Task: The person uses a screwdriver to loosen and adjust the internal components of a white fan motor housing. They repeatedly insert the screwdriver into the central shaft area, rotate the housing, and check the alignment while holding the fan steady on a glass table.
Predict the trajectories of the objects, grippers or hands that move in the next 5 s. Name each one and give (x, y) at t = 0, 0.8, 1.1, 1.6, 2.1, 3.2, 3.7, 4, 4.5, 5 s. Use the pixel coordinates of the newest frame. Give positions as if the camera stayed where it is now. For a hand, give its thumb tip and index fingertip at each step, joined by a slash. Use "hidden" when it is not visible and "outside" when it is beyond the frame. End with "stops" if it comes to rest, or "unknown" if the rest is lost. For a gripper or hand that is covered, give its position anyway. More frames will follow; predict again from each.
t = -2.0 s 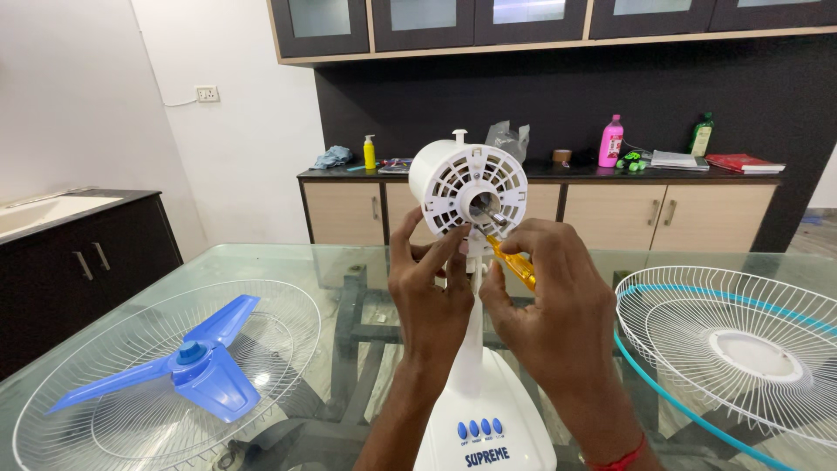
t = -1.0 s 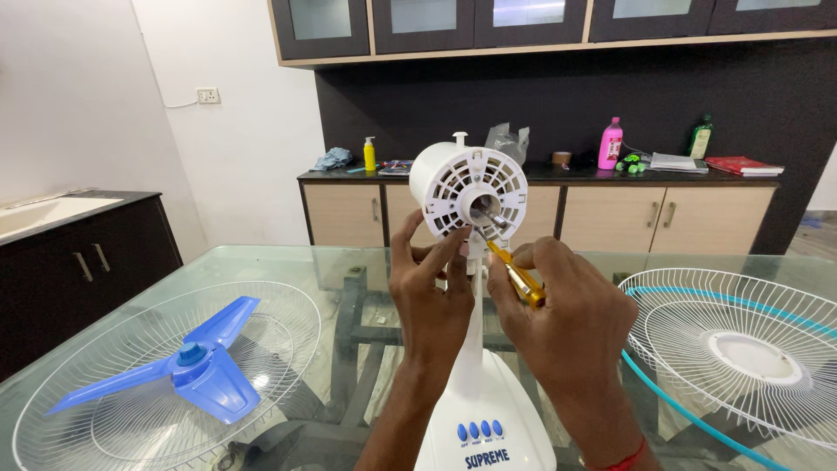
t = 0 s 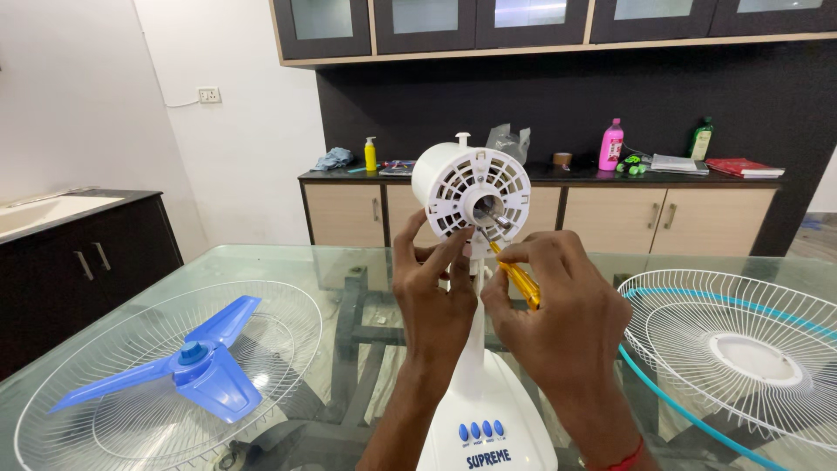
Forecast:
yellow-handled screwdriver: (513, 271) (570, 262) (534, 241) (534, 226) (530, 221) (526, 207) (512, 194) (524, 201) (507, 192) (503, 195)
left hand: (464, 252)/(466, 227) (465, 250)/(465, 228) (465, 248)/(455, 229) (462, 246)/(434, 190) stops
right hand: (499, 278)/(515, 260) (546, 243)/(572, 243) (516, 236)/(536, 223) (513, 212)/(535, 209) (506, 206)/(528, 202) (503, 200)/(518, 189) (505, 211)/(511, 200) (505, 209)/(509, 194) (508, 218)/(510, 203) (510, 225)/(505, 211)

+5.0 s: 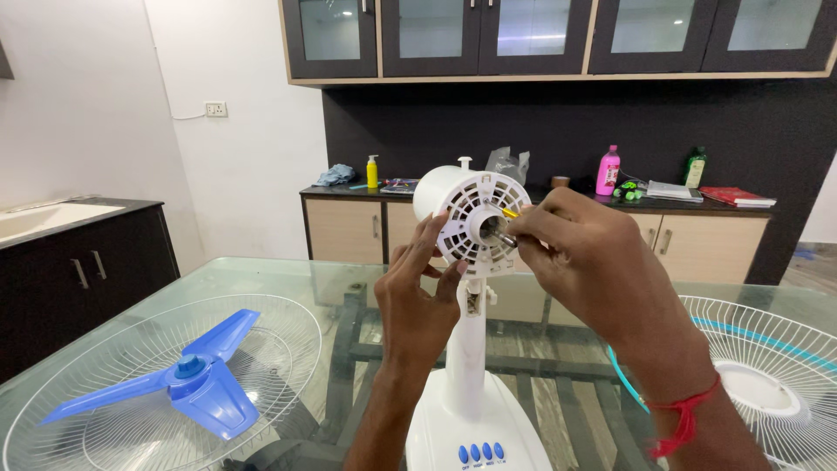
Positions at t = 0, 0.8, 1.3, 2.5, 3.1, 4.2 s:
yellow-handled screwdriver: (514, 216) (581, 230) (604, 324) (628, 433) stops
left hand: (465, 266)/(444, 211) (463, 268)/(444, 212) (461, 269)/(440, 215) (462, 268)/(435, 216) (484, 286)/(419, 213) (500, 285)/(415, 204)
right hand: (516, 245)/(512, 231) (560, 226)/(573, 204) (596, 319)/(600, 306) (575, 374)/(593, 350) (536, 260)/(554, 225) (495, 267)/(520, 211)

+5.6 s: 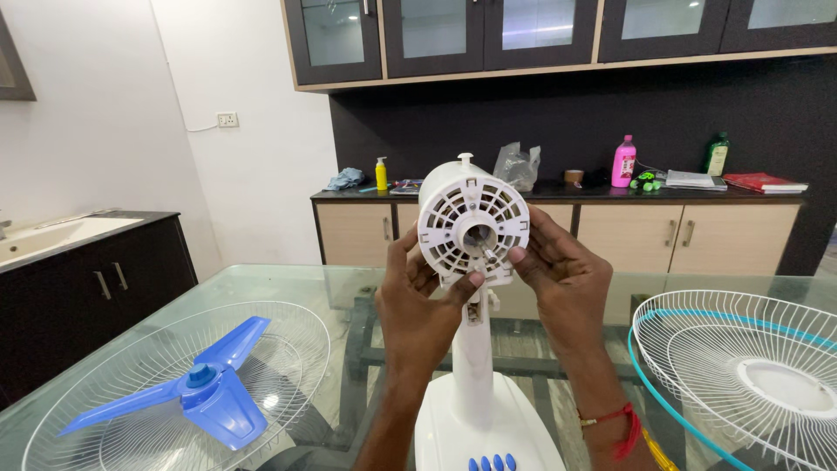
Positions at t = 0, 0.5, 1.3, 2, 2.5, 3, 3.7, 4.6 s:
left hand: (482, 274)/(428, 224) (499, 283)/(421, 211) (485, 269)/(416, 211) (472, 261)/(438, 229) (451, 254)/(427, 233) (445, 256)/(423, 234) (451, 255)/(430, 227) (464, 277)/(450, 268)
right hand: (508, 252)/(524, 208) (510, 250)/(529, 217) (502, 249)/(518, 211) (500, 249)/(518, 212) (495, 258)/(521, 218) (494, 258)/(520, 217) (500, 252)/(522, 215) (497, 286)/(504, 268)

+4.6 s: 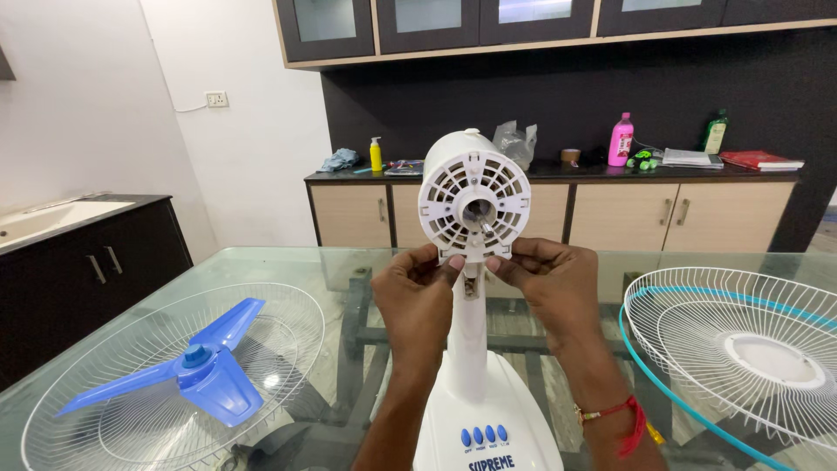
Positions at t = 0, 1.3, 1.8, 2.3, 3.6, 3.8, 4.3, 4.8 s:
left hand: (459, 256)/(444, 248) (458, 266)/(451, 238) (456, 263)/(443, 243) (448, 262)/(436, 246) (448, 253)/(438, 237) (448, 253)/(440, 240) (452, 252)/(454, 229) (453, 259)/(448, 240)

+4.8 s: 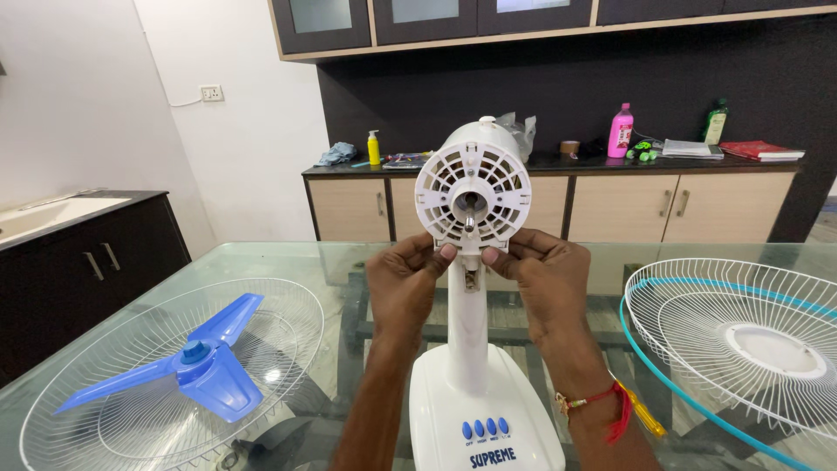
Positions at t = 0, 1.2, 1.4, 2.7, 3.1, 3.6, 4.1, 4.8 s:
white table fan motor housing: (473, 186) (438, 194) (423, 195) (417, 199) (418, 198) (412, 195) (420, 190) (440, 192)
left hand: (452, 248)/(447, 230) (441, 252)/(343, 193) (442, 255)/(355, 196) (445, 272)/(332, 198) (458, 266)/(336, 204) (458, 261)/(363, 203) (464, 262)/(369, 198) (470, 269)/(378, 192)
right hand: (485, 255)/(492, 228) (466, 272)/(531, 164) (457, 286)/(500, 169) (464, 275)/(502, 183) (465, 283)/(505, 179) (458, 279)/(495, 180) (456, 269)/(510, 179) (471, 268)/(516, 182)

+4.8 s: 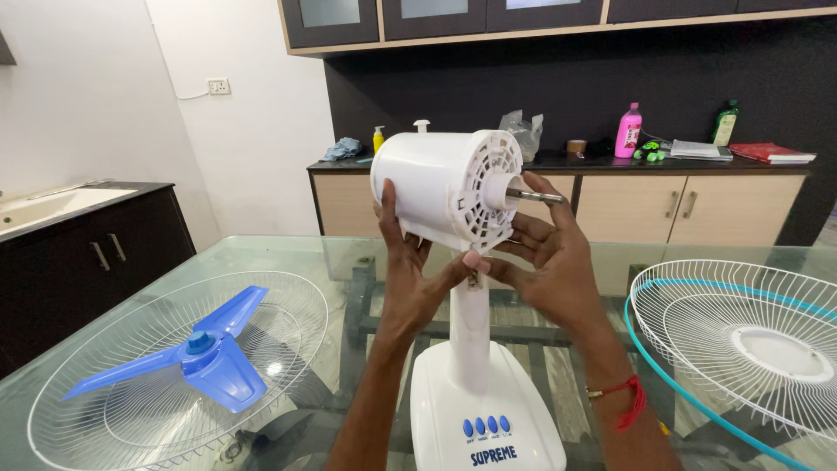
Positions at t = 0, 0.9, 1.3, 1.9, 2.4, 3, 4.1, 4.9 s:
white table fan motor housing: (447, 187) (481, 182) (483, 182) (488, 182) (484, 184) (478, 186) (483, 185) (471, 190)
left hand: (476, 265)/(385, 187) (438, 231)/(444, 210) (447, 232)/(428, 197) (448, 235)/(428, 197) (458, 244)/(430, 208) (457, 258)/(424, 198) (463, 250)/(447, 204) (500, 249)/(480, 223)
right hand: (477, 265)/(524, 179) (489, 262)/(566, 177) (493, 260)/(558, 176) (496, 255)/(548, 198) (502, 251)/(540, 192) (506, 249)/(522, 197) (511, 247)/(517, 209) (530, 220)/(518, 179)

